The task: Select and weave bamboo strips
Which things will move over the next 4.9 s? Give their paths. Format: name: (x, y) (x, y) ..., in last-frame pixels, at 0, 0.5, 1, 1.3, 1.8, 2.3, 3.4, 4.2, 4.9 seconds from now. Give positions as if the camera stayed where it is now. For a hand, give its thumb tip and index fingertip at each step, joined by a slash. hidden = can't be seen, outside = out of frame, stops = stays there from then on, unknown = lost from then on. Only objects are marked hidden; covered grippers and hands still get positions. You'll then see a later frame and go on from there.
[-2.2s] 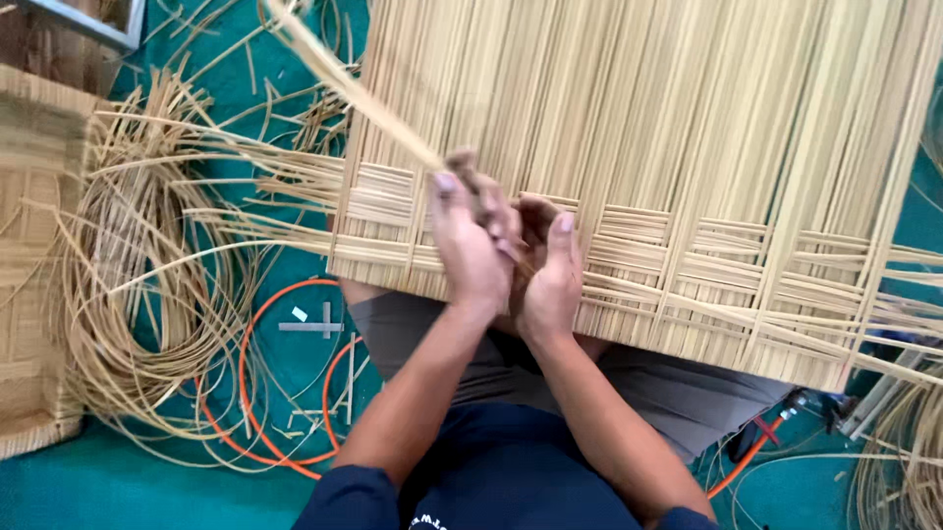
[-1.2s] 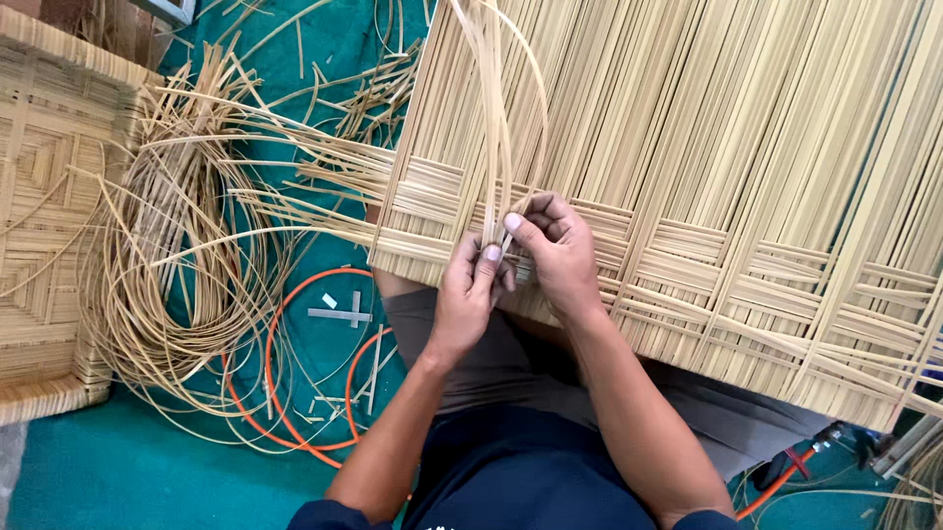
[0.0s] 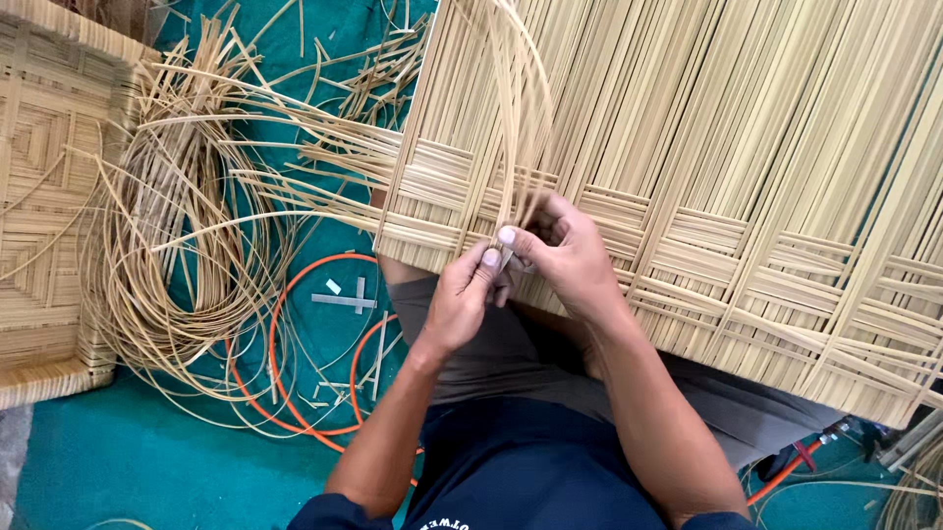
bunch of long thin bamboo strips: (522, 125) (518, 117) (462, 100) (441, 83) (397, 25) (406, 23) (398, 23) (402, 21) (392, 24)
left hand: (498, 250)/(515, 274) (490, 252)/(499, 260) (469, 232)/(481, 227) (451, 201)/(463, 197) (395, 53)/(407, 64) (404, 51)/(412, 66) (398, 39)/(410, 55) (402, 39)/(414, 56) (395, 44)/(411, 60)
right hand: (496, 229)/(506, 216) (487, 228)/(495, 204) (456, 207)/(460, 188) (439, 168)/(437, 144) (440, 91)/(433, 70) (441, 75)/(412, 69) (450, 70)/(429, 65) (444, 75)/(423, 59) (441, 78)/(426, 71)

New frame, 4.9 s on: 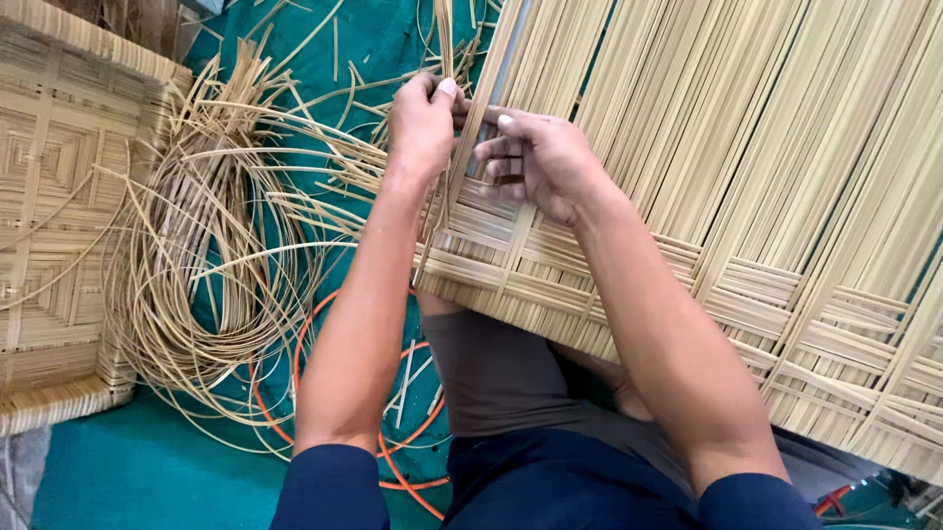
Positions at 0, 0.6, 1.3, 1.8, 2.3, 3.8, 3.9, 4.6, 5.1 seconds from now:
bunch of long thin bamboo strips: (446, 62) (445, 60) (473, 59) (517, 57) (525, 88) (562, 109) (557, 108) (551, 99) (608, 100)
left hand: (448, 82)/(463, 98) (450, 77)/(462, 96) (461, 79)/(466, 89) (478, 94)/(483, 97) (475, 128)/(484, 127) (533, 139)/(531, 141) (532, 135)/(530, 139) (536, 126)/(532, 126) (521, 158)/(542, 149)
right hand: (500, 122)/(482, 113) (500, 123)/(474, 108) (505, 88)/(496, 65) (512, 104)/(482, 62) (502, 96)/(552, 50) (577, 124)/(581, 108) (570, 115)/(581, 96) (561, 101)/(560, 104) (576, 106)/(614, 77)

